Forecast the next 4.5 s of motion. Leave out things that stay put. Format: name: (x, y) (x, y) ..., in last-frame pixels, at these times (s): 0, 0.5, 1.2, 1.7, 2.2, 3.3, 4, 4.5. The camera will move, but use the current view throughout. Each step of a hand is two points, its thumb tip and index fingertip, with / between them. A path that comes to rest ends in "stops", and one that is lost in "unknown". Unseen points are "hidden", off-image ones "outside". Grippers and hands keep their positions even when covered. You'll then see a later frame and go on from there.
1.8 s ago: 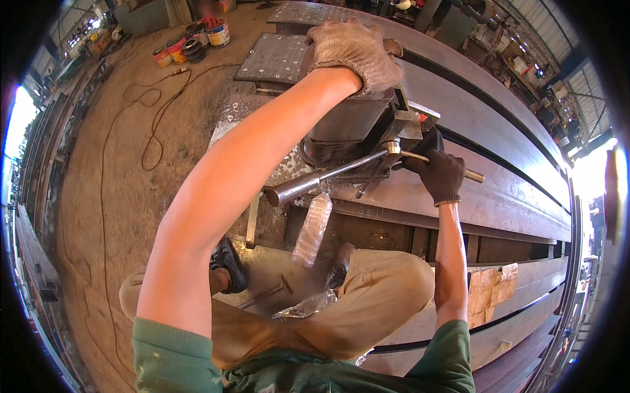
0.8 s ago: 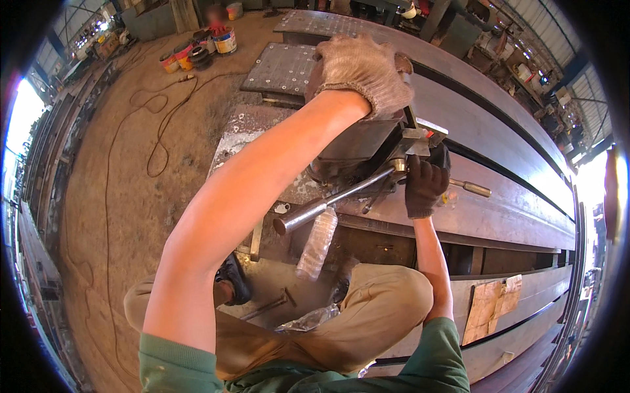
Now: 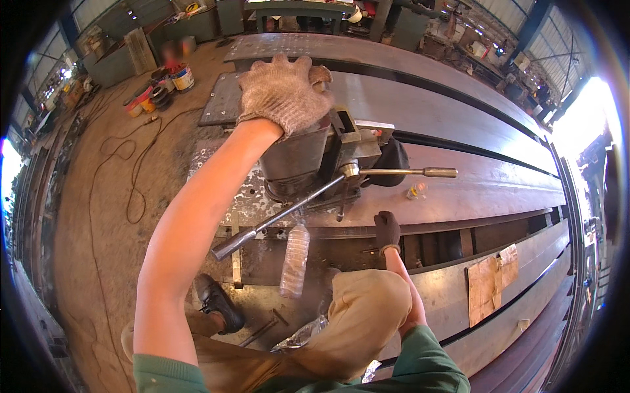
black cap: (392, 162) (403, 159) (415, 103) (459, 110) (458, 336) hidden hidden hidden
left hand: (317, 90)/(308, 76) (313, 96)/(297, 66) (310, 92)/(298, 69) (363, 101)/(340, 46) (411, 270)/(427, 227) (134, 210)/(132, 200) (166, 239)/(165, 227) (217, 278)/(209, 267)
right hand: (377, 215)/(382, 210) (367, 194)/(362, 184) (434, 143)/(434, 136) (517, 133)/(516, 120) (473, 236)/(471, 208) (433, 306)/(430, 283) (475, 252)/(470, 226) (315, 241)/(311, 226)

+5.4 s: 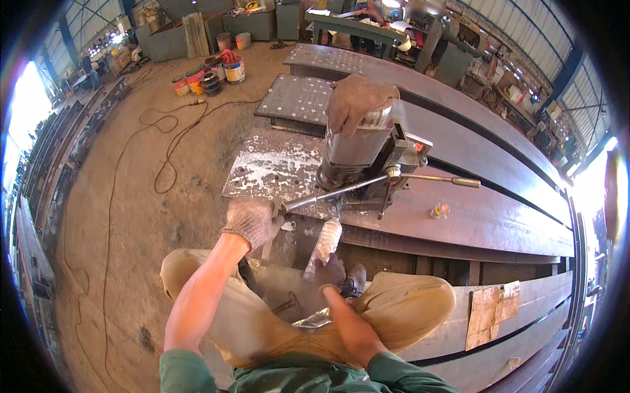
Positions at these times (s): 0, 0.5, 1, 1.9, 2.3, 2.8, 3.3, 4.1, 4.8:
three-spoke metal drill feed handle: (393, 173) (393, 174) (397, 175) (393, 175) (410, 189) (406, 193) (399, 178) (395, 173) (396, 174)
left hand: (282, 221)/(268, 214) (296, 216)/(288, 187) (298, 216)/(292, 195) (268, 215)/(263, 204) (255, 240)/(249, 230) (248, 251)/(243, 234) (258, 248)/(253, 235) (282, 200)/(277, 185) (292, 214)/(288, 206)
right hand: (317, 258)/(330, 259) (315, 256)/(333, 250) (317, 257)/(336, 249) (438, 130)/(448, 126) (434, 209)/(434, 211) (435, 205)/(429, 213) (399, 153)/(405, 139) (335, 250)/(345, 246) (315, 262)/(329, 262)

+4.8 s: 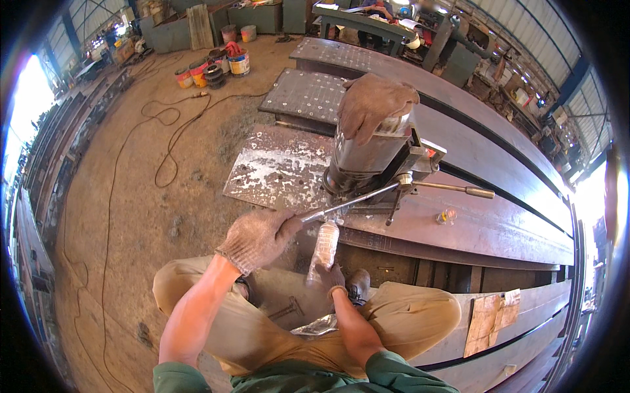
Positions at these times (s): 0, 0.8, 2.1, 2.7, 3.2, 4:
right hand: (316, 266)/(329, 266) (315, 266)/(328, 264) (318, 264)/(329, 263) (317, 264)/(327, 265) (325, 258)/(329, 263) (327, 257)/(329, 262)

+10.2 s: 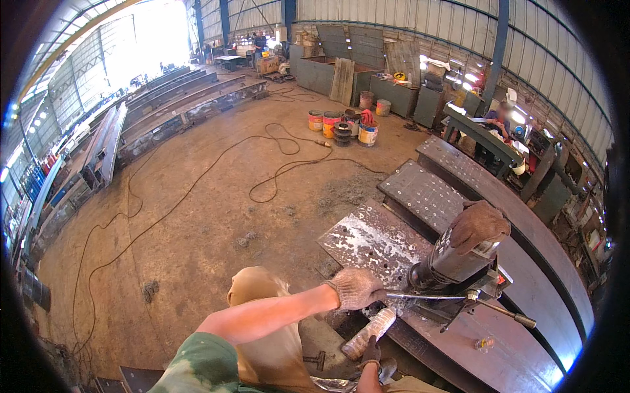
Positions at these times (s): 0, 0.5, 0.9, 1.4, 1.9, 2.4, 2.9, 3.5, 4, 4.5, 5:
left hand: (383, 295)/(379, 290) (382, 296)/(379, 289) (383, 296)/(382, 288) (381, 296)/(381, 288) (382, 295)/(372, 291) (379, 296)/(375, 290) (381, 296)/(372, 291) (379, 296)/(370, 292) stops
right hand: (374, 334)/(370, 340) (374, 335)/(370, 340) (375, 334)/(370, 339) (375, 334)/(371, 340) (373, 335)/(370, 341) (373, 335)/(369, 340) (373, 335)/(369, 340) (373, 335)/(370, 340) (372, 335)/(367, 340) (361, 334)/(366, 341) (363, 335)/(367, 339)

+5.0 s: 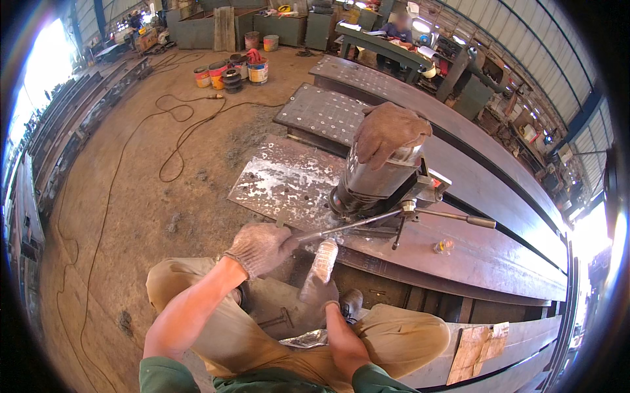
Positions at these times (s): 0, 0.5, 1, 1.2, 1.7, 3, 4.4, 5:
left hand: (295, 243)/(284, 241) (293, 247)/(280, 240) (293, 255)/(282, 231) (300, 255)/(298, 213) (296, 262)/(296, 225) (293, 263)/(295, 225) stops

